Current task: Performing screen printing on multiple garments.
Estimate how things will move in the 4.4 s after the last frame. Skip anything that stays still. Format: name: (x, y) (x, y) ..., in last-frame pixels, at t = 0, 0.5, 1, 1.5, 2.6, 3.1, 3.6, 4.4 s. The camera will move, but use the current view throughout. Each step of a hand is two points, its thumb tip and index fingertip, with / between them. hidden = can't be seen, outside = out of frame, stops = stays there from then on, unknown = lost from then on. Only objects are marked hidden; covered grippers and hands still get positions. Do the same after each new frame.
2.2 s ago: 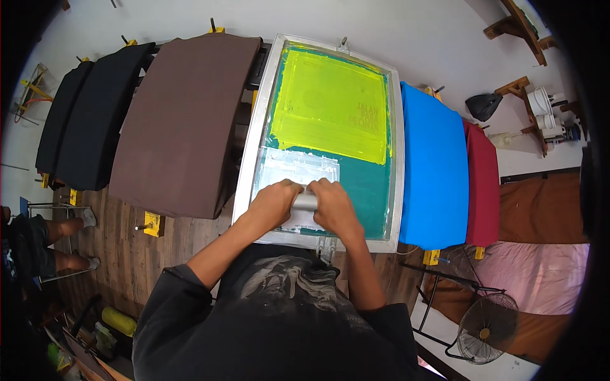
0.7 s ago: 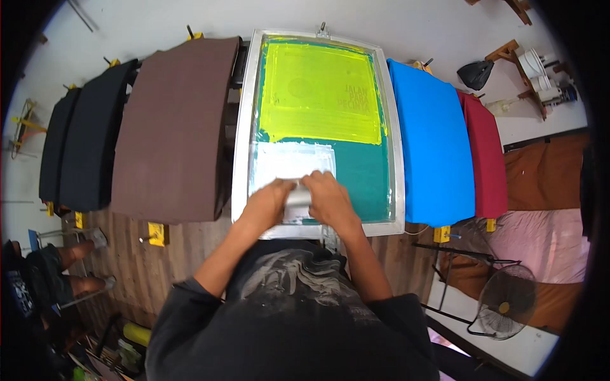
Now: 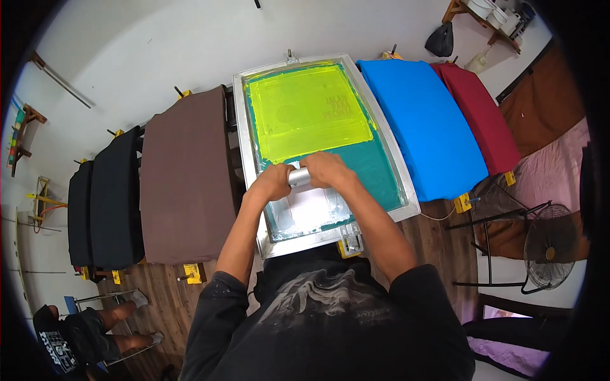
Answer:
aluminum-handled squeegee: (298, 177) (303, 181) (308, 184) (315, 198) (312, 191) (306, 194) (305, 221) (304, 217)
left hand: (285, 185)/(295, 177) (287, 190)/(298, 180) (291, 194)/(300, 186) (299, 211)/(300, 207) (297, 201)/(304, 191) (292, 204)/(300, 194) (290, 230)/(304, 210) (291, 227)/(300, 212)
right hand: (317, 180)/(307, 172) (319, 186)/(311, 178) (325, 190)/(315, 183) (332, 202)/(326, 196) (325, 194)/(317, 185) (321, 197)/(314, 189) (320, 219)/(314, 209) (319, 219)/(316, 211)

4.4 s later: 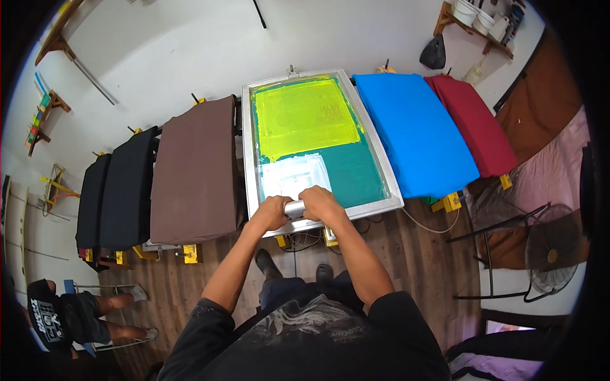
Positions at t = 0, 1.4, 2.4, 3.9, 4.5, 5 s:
right hand: (308, 210)/(306, 203) (313, 209)/(311, 203) (338, 227)/(328, 244) (333, 225)/(327, 240) (333, 226)/(326, 240) (332, 229)/(343, 226)

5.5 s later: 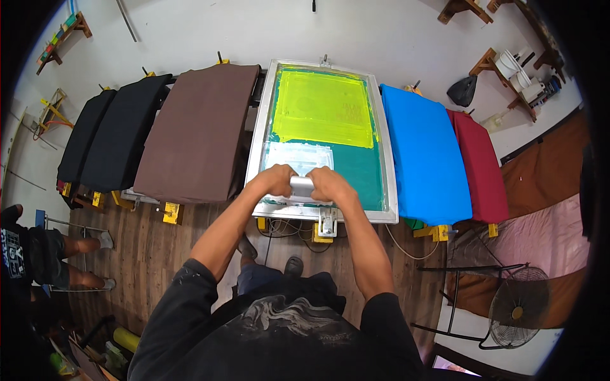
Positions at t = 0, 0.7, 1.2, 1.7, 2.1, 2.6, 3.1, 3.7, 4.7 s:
aluminum-handled squeegee: (301, 184) (308, 161) (309, 185) (302, 181) (294, 182) (303, 163) (305, 190) (308, 194) (315, 166)
left hand: (285, 192)/(294, 183) (311, 163)/(311, 164) (309, 192)/(312, 181) (290, 193)/(301, 175) (287, 189)/(292, 175) (292, 170)/(296, 161) (287, 191)/(297, 184) (289, 196)/(298, 189) (296, 173)/(306, 169)
right hand: (317, 191)/(312, 183) (311, 178)/(312, 163) (322, 200)/(317, 180) (308, 187)/(308, 177) (305, 184)/(301, 176) (316, 171)/(312, 163) (319, 194)/(310, 183) (321, 198)/(312, 186) (327, 176)/(320, 168)

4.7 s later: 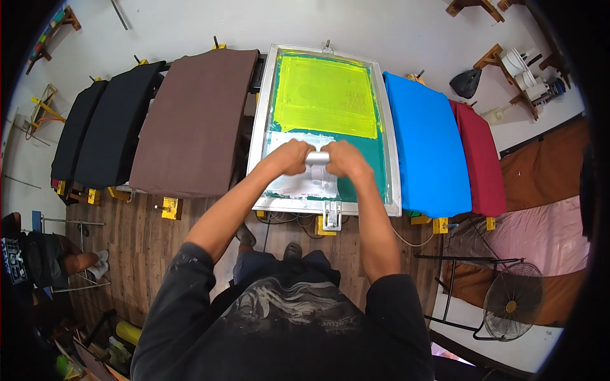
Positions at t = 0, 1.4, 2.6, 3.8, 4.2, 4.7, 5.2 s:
aluminum-handled squeegee: (317, 158) (308, 161) (313, 168) (302, 161) (310, 184) (308, 159) (315, 183)
left hand: (298, 165)/(307, 161) (289, 167)/(295, 161) (292, 174)/(301, 164) (286, 166)/(294, 158) (292, 190)/(299, 180) (289, 162)/(298, 155) (301, 184)/(309, 175)
right hand: (330, 168)/(322, 160) (320, 169)/(311, 159) (324, 174)/(316, 164) (315, 166)/(310, 159) (321, 188)/(315, 177) (319, 167)/(309, 152) (330, 192)/(317, 176)

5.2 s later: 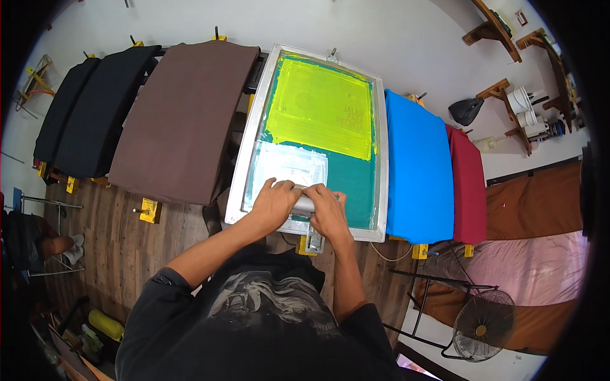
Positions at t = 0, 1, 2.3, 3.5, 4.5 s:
aluminum-handled squeegee: (302, 201) (296, 168) (291, 213) (293, 179) (291, 215)
left hand: (288, 200)/(296, 191) (278, 172)/(290, 163) (274, 220)/(284, 206) (273, 181)/(287, 172) (274, 219)/(288, 205)
right hand: (316, 211)/(305, 193) (312, 177)/(305, 164) (305, 219)/(297, 206) (307, 185)/(299, 173) (303, 222)/(297, 209)

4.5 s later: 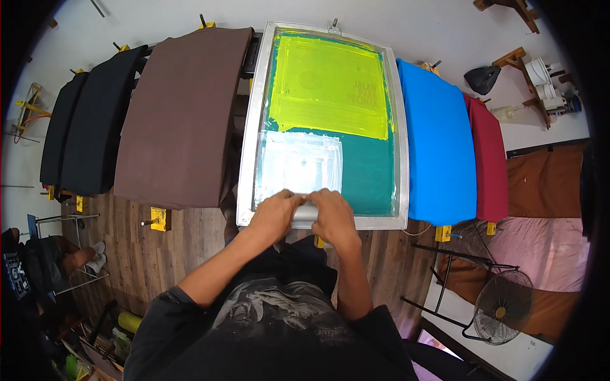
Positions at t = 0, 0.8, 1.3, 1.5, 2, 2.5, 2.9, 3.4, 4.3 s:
aluminum-handled squeegee: (305, 210) (306, 184) (307, 170) (304, 169) (307, 153) (302, 210) (305, 164) (307, 188) (305, 162)
left hand: (287, 215)/(301, 199) (286, 188)/(300, 174) (287, 179)/(295, 173) (288, 173)/(300, 164) (288, 161)/(298, 152) (285, 212)/(299, 198) (287, 171)/(298, 160) (289, 190)/(299, 181) (286, 168)/(295, 160)
right hand: (319, 216)/(311, 202) (320, 189)/(311, 176) (322, 181)/(315, 170) (320, 175)/(313, 163) (320, 162)/(314, 150) (318, 213)/(309, 199) (319, 173)/(312, 159) (319, 191)/(314, 181) (320, 171)/(313, 159)

